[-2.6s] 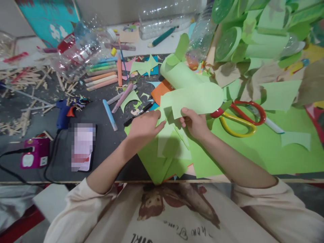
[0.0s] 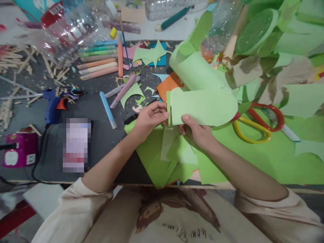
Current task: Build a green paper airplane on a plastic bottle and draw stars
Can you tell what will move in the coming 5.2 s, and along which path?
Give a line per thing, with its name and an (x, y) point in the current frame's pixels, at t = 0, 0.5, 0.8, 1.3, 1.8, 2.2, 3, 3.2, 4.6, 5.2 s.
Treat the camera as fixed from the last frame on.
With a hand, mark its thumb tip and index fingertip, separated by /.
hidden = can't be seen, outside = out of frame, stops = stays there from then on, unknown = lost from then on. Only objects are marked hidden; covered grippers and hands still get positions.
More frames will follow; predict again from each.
light green paper wing with rounded end: (204, 107) (203, 108) (202, 108) (202, 108) (201, 109) (201, 110) (200, 110) (200, 110) (199, 111) (171, 122)
left hand: (175, 114)/(167, 112) (176, 114)/(167, 111) (176, 115)/(167, 112) (177, 116)/(167, 112) (176, 116)/(167, 112) (178, 118)/(167, 112) (177, 119)/(171, 92) (177, 119)/(172, 92) (175, 114)/(164, 114) (167, 112)/(159, 112)
right hand: (182, 114)/(183, 135) (181, 113)/(180, 134) (181, 115)/(179, 132) (180, 115)/(178, 131) (179, 115)/(177, 133) (178, 116)/(177, 134) (178, 116)/(177, 135) (178, 116)/(178, 136) (176, 120)/(178, 134) (196, 119)/(179, 120)

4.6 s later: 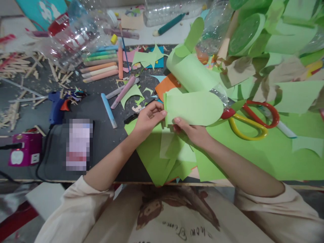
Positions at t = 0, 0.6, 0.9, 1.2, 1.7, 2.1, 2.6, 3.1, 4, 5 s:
light green paper wing with rounded end: (194, 109) (169, 120) (170, 130) (170, 129) (169, 131) (169, 132) (170, 125) (170, 127) (169, 130) (169, 132)
thin rolled green paper strip: (166, 109) (165, 104) (169, 119) (171, 116) (170, 116) (170, 116) (174, 110) (173, 111) (169, 113) (169, 116)
left hand: (171, 112)/(162, 113) (164, 109)/(158, 110) (178, 121)/(169, 120) (174, 118)/(169, 116) (172, 117)/(169, 117) (173, 117)/(169, 117) (171, 112)/(164, 112) (171, 112)/(166, 112) (173, 115)/(169, 115) (170, 117)/(173, 117)
right hand: (173, 118)/(176, 132) (191, 116)/(176, 118) (174, 122)/(175, 119) (175, 118)/(176, 117) (173, 118)/(174, 118) (172, 118)/(175, 118) (178, 113)/(179, 112) (177, 114)/(179, 114) (174, 116)/(175, 114) (172, 118)/(174, 116)

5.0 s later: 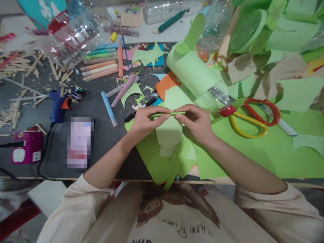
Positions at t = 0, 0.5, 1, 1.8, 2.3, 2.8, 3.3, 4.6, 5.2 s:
left hand: (170, 115)/(173, 115) (173, 115)/(171, 114) (170, 112)/(164, 112) (168, 111)/(163, 113) (166, 111)/(163, 114) (167, 111)/(164, 114) (165, 112)/(165, 114) (172, 113)/(168, 113) (172, 111)/(166, 113)
right hand: (172, 116)/(174, 115) (173, 116)/(173, 113) (177, 113)/(176, 111) (188, 104)/(182, 106) (180, 111)/(183, 104) (179, 111)/(182, 106) (195, 101)/(185, 110) (173, 115)/(167, 112) (176, 113)/(173, 114)

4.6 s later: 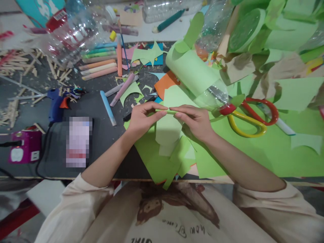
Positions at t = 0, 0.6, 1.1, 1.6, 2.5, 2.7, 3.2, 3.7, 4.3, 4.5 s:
light green paper wing with rounded end: (169, 128) (169, 127) (167, 125) (170, 128) (168, 137) stops
thin rolled green paper strip: (170, 111) (172, 110) (169, 108) (171, 111) (166, 118) stops
light green paper wing with rounded end: (175, 97) (175, 97) (175, 97) (175, 97) (175, 97) (175, 97) (175, 97) (176, 101) (206, 93) (207, 95)
light green paper scrap with curved cutout: (130, 91) (130, 91) (130, 91) (130, 91) (130, 91) (130, 91) (132, 90) (125, 83) (141, 89) (148, 92)
thin rolled green paper strip: hidden hidden hidden hidden hidden hidden hidden (133, 88) (150, 87) (158, 99)
mauve chalk stick: (123, 90) (123, 90) (123, 90) (123, 90) (123, 90) (125, 80) (128, 85) (131, 81) (125, 87) (122, 90)
light blue chalk stick: (108, 108) (108, 108) (108, 108) (108, 108) hidden hidden hidden (98, 95) (103, 96) (103, 96)
left hand: (171, 112)/(167, 112) (171, 111)/(165, 112) (168, 108)/(162, 110) (173, 112)/(161, 114) (134, 95)/(128, 94) (135, 96)/(129, 95) (127, 95)/(126, 96) (123, 95)/(127, 94) (144, 97)/(138, 98) (159, 109)/(156, 106)
right hand: (172, 114)/(166, 111) (175, 112)/(172, 113) (200, 94)/(194, 115) (174, 112)/(174, 113) (171, 113)/(171, 115) (174, 109)/(172, 113) (180, 107)/(175, 103) (176, 111)/(177, 95) (190, 104)/(193, 94) (199, 97)/(189, 109)

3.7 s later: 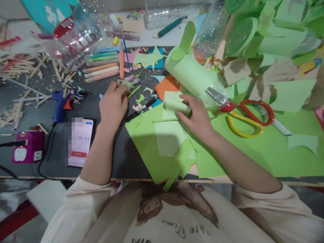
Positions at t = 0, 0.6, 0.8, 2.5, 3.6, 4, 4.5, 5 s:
blue hot glue gun: (61, 103) (61, 103) (61, 103) (77, 69) (121, 99) (133, 107) stops
light green paper wing with rounded end: (176, 103) (204, 95) (205, 97) (213, 92) (210, 93) (205, 96) stops
light green paper scrap with curved cutout: (127, 85) (142, 91) (149, 94) (156, 101) stops
thin rolled green paper strip: (135, 90) (151, 89) (159, 101) hidden hidden hidden hidden hidden
mauve chalk stick: (133, 83) (127, 89) (124, 92) stops
left hand: (125, 97)/(128, 95) (146, 98)/(139, 100) (160, 110)/(156, 107) (108, 99)/(90, 86) unknown
right hand: (176, 112)/(177, 97) (190, 105)/(192, 96) (197, 99)/(189, 110) (194, 95)/(197, 120) (188, 98)/(190, 120) (182, 102)/(186, 125) stops

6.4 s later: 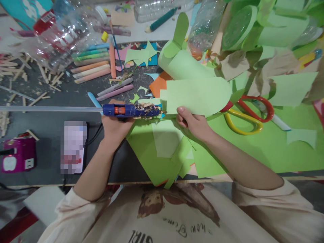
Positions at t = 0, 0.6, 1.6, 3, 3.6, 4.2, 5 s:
blue hot glue gun: (127, 111) (125, 110) (120, 107) (114, 100) (26, 97) (48, 111) (48, 111)
light green paper wing with rounded end: (198, 97) (196, 98) (192, 100) (190, 103) (193, 98) (206, 91) (208, 88)
left hand: (132, 116)/(125, 109) (129, 113)/(121, 109) (125, 111)/(120, 106) (120, 108)/(116, 107) (55, 113)/(38, 107) (128, 116)/(130, 114) (146, 104)/(148, 102)
right hand: (178, 104)/(184, 125) (177, 107)/(184, 126) (175, 110)/(184, 128) (173, 114)/(184, 129) (174, 108)/(178, 125) (181, 105)/(185, 116) (183, 100)/(187, 114)

